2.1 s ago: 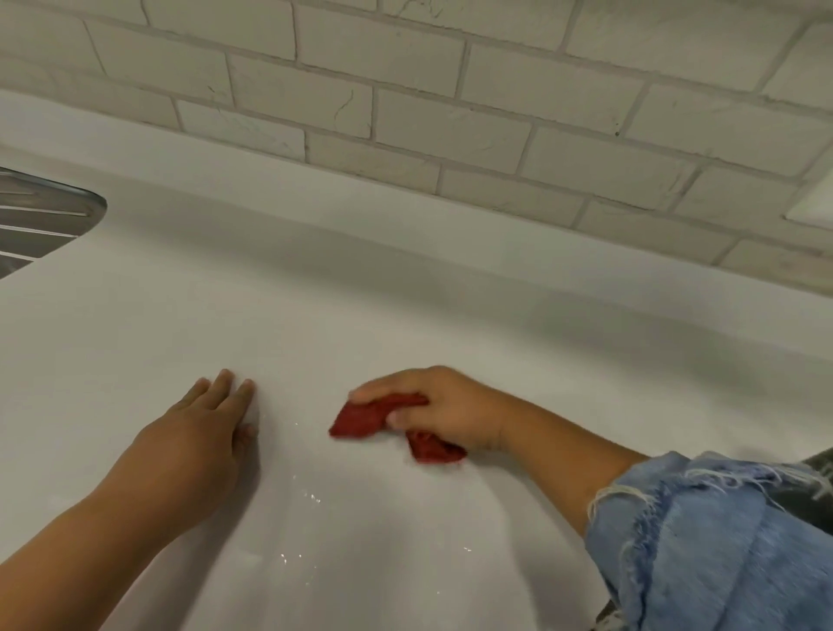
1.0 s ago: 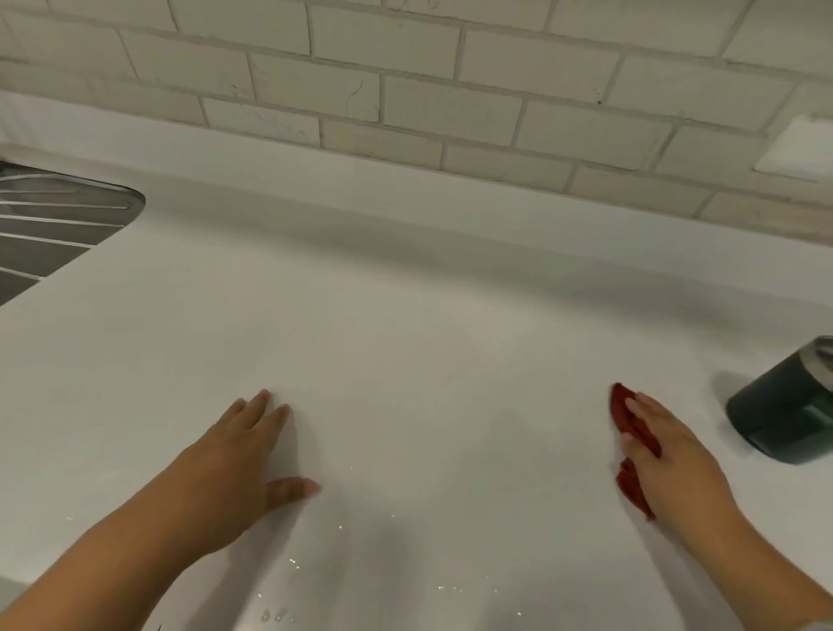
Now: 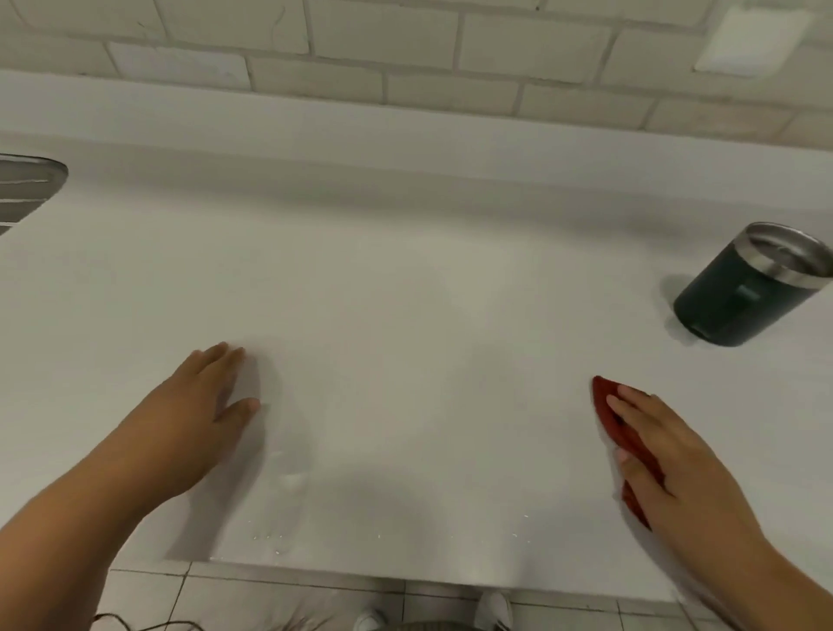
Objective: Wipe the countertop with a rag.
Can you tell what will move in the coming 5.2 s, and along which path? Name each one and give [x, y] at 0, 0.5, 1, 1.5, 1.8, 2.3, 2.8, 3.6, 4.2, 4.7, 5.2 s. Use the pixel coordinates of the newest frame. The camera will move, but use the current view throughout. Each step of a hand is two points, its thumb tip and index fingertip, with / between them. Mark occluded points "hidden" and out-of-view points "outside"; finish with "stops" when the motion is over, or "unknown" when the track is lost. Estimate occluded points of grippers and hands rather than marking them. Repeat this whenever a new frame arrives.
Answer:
red rag: [625, 442] [386, 439] outside [550, 471] [613, 454] [355, 414] [379, 317] [223, 323] [470, 246] [240, 273] [443, 205]
left hand: [256, 392]/[240, 339] [281, 386]/[286, 334] [354, 440]/[364, 390] [421, 547]/[400, 471] [393, 543]/[375, 467] [24, 495]/[4, 447] outside [3, 440]/outside [65, 378]/[30, 344] [70, 384]/[33, 338] [74, 385]/[37, 334]
right hand: [619, 455]/[604, 401] [391, 429]/[362, 389] outside [555, 502]/[532, 463] [602, 446]/[578, 414] [344, 442]/[345, 391] [385, 307]/[375, 283] [219, 306]/[206, 288] [457, 254]/[477, 249] [238, 258]/[219, 248] [445, 211]/[449, 220]

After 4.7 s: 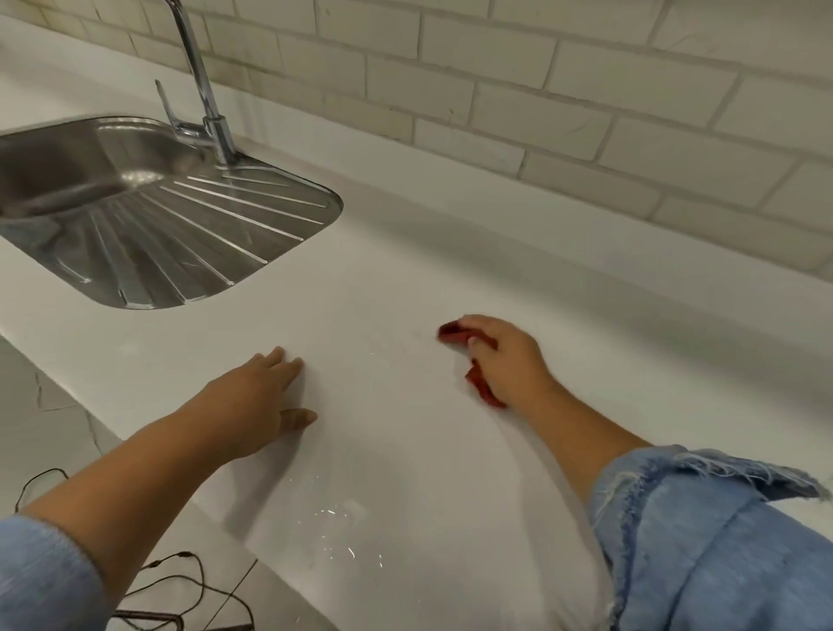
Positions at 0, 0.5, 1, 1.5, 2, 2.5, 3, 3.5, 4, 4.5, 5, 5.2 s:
red rag: [471, 353] [686, 344] [376, 322] [665, 433] [424, 368] [565, 549] [308, 437] [387, 591] [221, 386] [198, 505] [313, 407] [352, 573]
left hand: [318, 407]/[302, 351] [322, 410]/[306, 350] [319, 412]/[303, 348] [320, 409]/[302, 351] [301, 403]/[284, 345] [234, 437]/[212, 379] [228, 440]/[208, 377] [206, 425]/[197, 381] [123, 432]/[144, 389] [128, 425]/[146, 407] [131, 419]/[150, 388] [136, 416]/[146, 402]
right hand: [476, 339]/[461, 322] [688, 352]/[688, 363] [388, 329]/[365, 316] [656, 405]/[638, 382] [424, 385]/[421, 358] [558, 550]/[521, 522] [316, 441]/[291, 426] [411, 630]/[371, 611] [232, 391]/[207, 381] [228, 531]/[193, 521] [298, 404]/[267, 388] [376, 578]/[340, 570]

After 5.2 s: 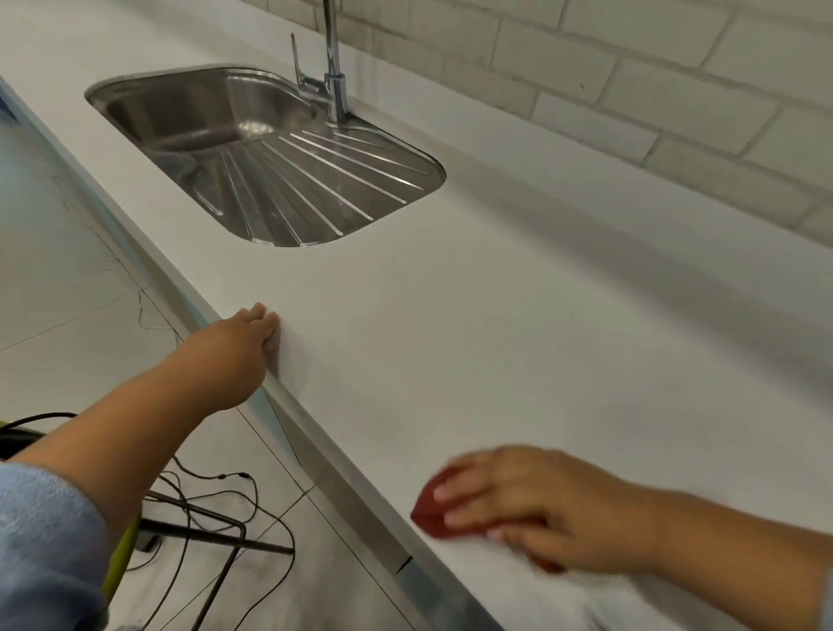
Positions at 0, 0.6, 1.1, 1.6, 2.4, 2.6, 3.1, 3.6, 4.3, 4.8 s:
red rag: [456, 509] [440, 314] [724, 405] [448, 280] [484, 233] [443, 242] [589, 351] [408, 294] [372, 279] [401, 234]
left hand: [266, 337]/[270, 327] [311, 343]/[269, 328] [327, 288]/[323, 241] [330, 284]/[327, 240] [330, 285]/[329, 238] [331, 284]/[330, 237] [305, 289]/[307, 246] [294, 282]/[295, 240] [264, 270]/[248, 227] [266, 271]/[253, 228]
right hand: [479, 518]/[444, 503] [439, 307]/[419, 294] [708, 408]/[719, 396] [457, 277]/[445, 259] [478, 249]/[478, 236] [447, 253]/[433, 239] [591, 334]/[586, 304] [414, 290]/[415, 267] [362, 289]/[388, 256] [410, 227]/[404, 199]

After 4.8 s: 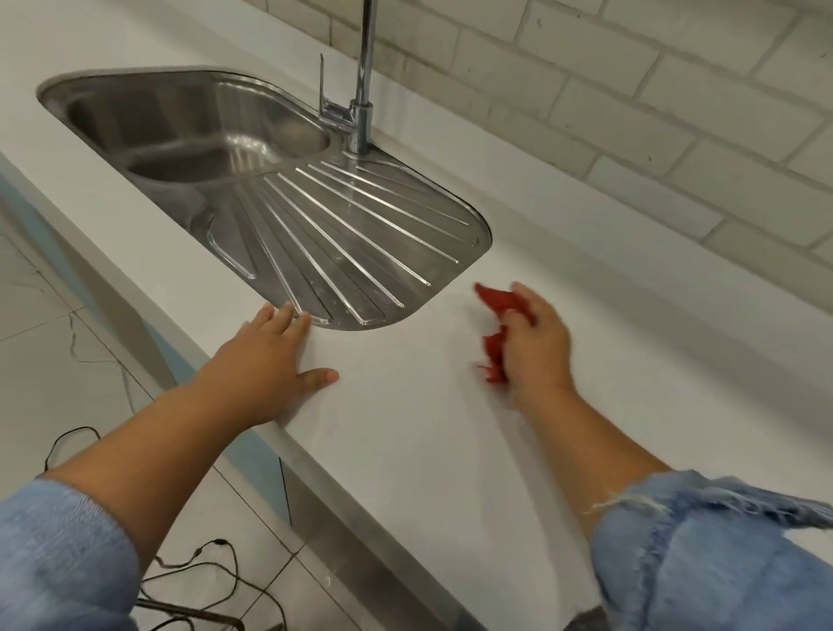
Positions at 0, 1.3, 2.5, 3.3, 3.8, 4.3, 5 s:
red rag: [501, 324] [527, 294] [456, 337] [508, 440] [477, 446] [542, 424] [591, 394]
left hand: [339, 366]/[310, 303] [338, 367]/[311, 301] [489, 390]/[483, 364] [512, 504]/[523, 479] [485, 503]/[499, 470] [534, 439]/[538, 424] [594, 404]/[602, 391]
right hand: [510, 316]/[509, 286] [517, 311]/[518, 296] [698, 477]/[695, 446] [698, 477]/[697, 446] [698, 476]/[697, 444] [696, 476]/[695, 446] [755, 467]/[741, 449]

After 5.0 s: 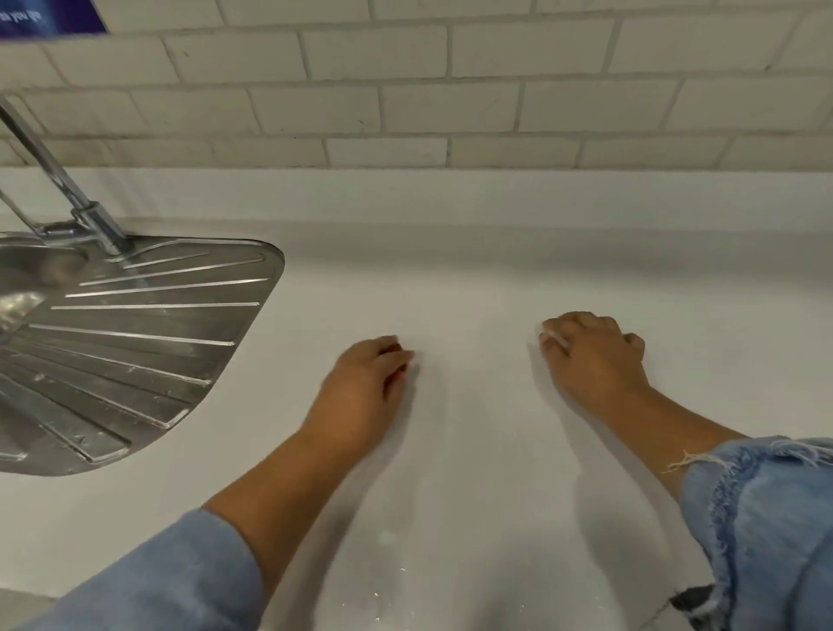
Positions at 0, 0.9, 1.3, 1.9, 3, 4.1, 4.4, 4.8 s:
red rag: [392, 362] [432, 298] [338, 291] [432, 415] [413, 502] [419, 616] [794, 556] [724, 612]
left hand: [395, 370]/[403, 352] [432, 300]/[434, 292] [349, 301]/[355, 294] [445, 460]/[458, 434] [426, 562]/[439, 528] [357, 542]/[368, 495] [453, 533]/[462, 491] [684, 564]/[675, 521]
right hand: [551, 333]/[545, 322] [572, 333]/[575, 310] [569, 332]/[573, 309] [571, 335]/[574, 312] [574, 334]/[578, 310] [407, 623]/[390, 526] [778, 535]/[767, 467] [709, 618]/[671, 520]

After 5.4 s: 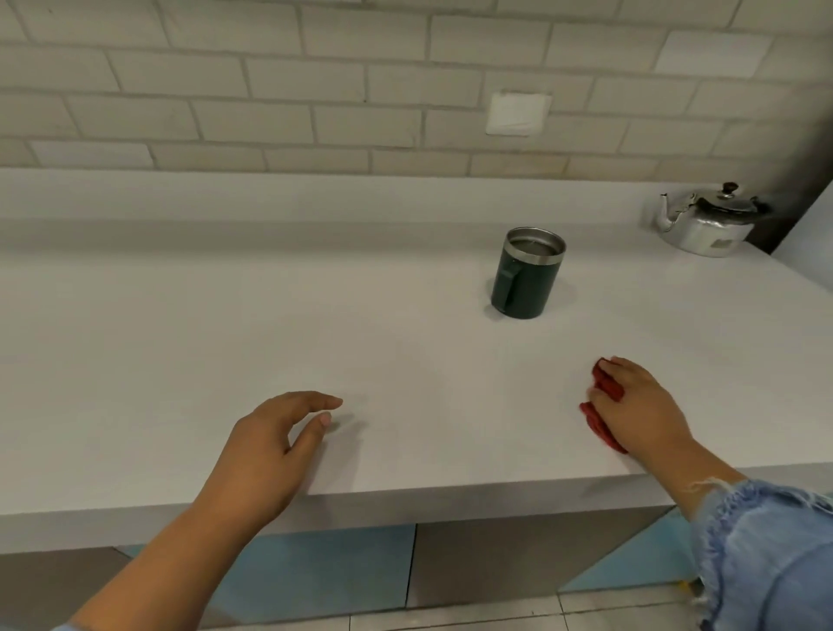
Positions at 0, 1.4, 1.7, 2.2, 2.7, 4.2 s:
red rag: [603, 402] [390, 340] [481, 388] [637, 382] [743, 304] outside
left hand: [323, 409]/[341, 402] [317, 357]/[334, 347] [362, 329]/[378, 326] [514, 319]/[531, 317] [734, 299]/[707, 282] [796, 311]/[790, 297]
right hand: [591, 390]/[601, 362] [380, 335]/[379, 305] [469, 386]/[457, 353] [642, 357]/[635, 354] [768, 274]/[763, 279] outside

